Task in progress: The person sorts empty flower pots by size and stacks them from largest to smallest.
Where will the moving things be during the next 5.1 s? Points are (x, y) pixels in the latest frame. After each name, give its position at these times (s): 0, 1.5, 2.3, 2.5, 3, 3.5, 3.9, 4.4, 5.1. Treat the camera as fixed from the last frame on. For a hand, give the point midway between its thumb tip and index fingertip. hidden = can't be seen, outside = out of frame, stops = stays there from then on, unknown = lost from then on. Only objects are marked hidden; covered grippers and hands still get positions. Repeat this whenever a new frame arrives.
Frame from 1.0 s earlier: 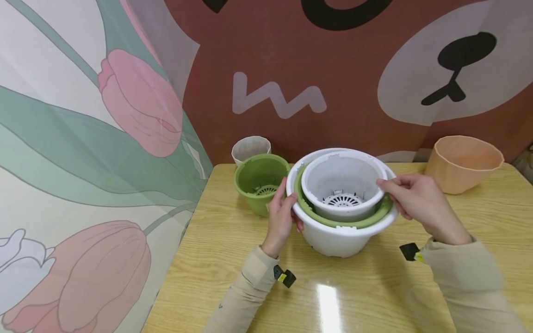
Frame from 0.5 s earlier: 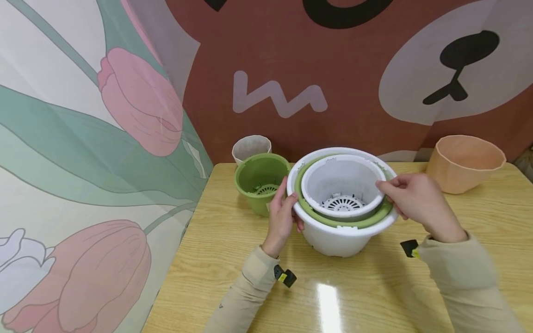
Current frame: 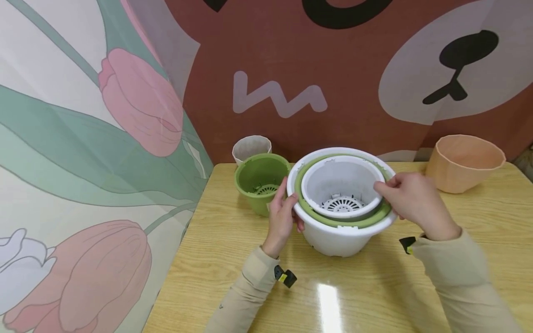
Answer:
left hand: (293, 184) (293, 184) (293, 185) (294, 185) (269, 193) (241, 197) (248, 194) (251, 192) (254, 195)

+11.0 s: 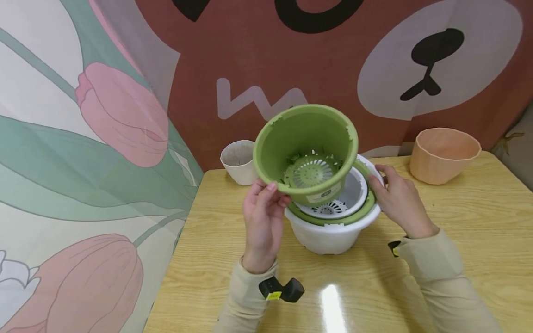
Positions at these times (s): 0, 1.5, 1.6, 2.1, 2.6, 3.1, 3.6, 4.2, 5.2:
small green flower pot with label: (307, 156) (324, 170) (324, 171) (325, 173) (328, 175) (329, 177) (329, 180) stops
left hand: (278, 184) (299, 190) (299, 190) (300, 190) (301, 190) (300, 193) (299, 200) (295, 201) (281, 185)

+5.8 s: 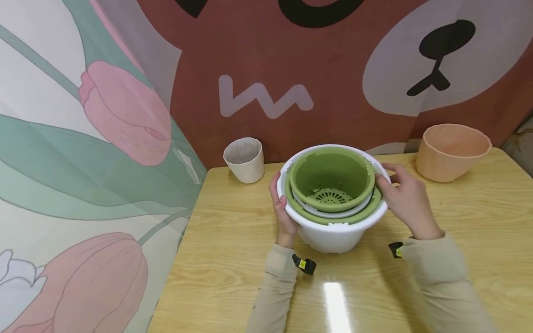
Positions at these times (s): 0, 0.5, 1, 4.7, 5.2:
peach faceted flower pot: (452, 153) (452, 153) (452, 153) (445, 154) (432, 141)
right hand: (383, 169) (385, 171) (447, 163) (469, 168) (464, 154)

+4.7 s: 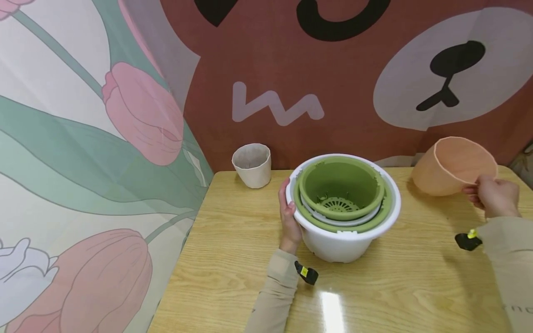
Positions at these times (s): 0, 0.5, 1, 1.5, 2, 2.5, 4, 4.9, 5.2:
peach faceted flower pot: (454, 167) (442, 154) (431, 143) (425, 140) (421, 138) (413, 138) (379, 146) (363, 159) (361, 161)
right hand: (477, 183) (473, 168) (467, 156) (467, 151) (467, 148) (461, 144) (423, 153) (403, 161) (402, 161)

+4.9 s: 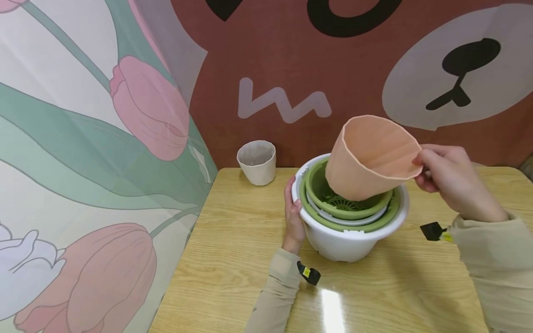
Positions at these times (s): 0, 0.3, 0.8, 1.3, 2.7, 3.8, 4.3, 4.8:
peach faceted flower pot: (372, 158) (370, 160) (364, 167) (359, 172) (352, 182) stops
right hand: (414, 161) (412, 160) (405, 163) (395, 164) (385, 170) (380, 175) (380, 175) (383, 169)

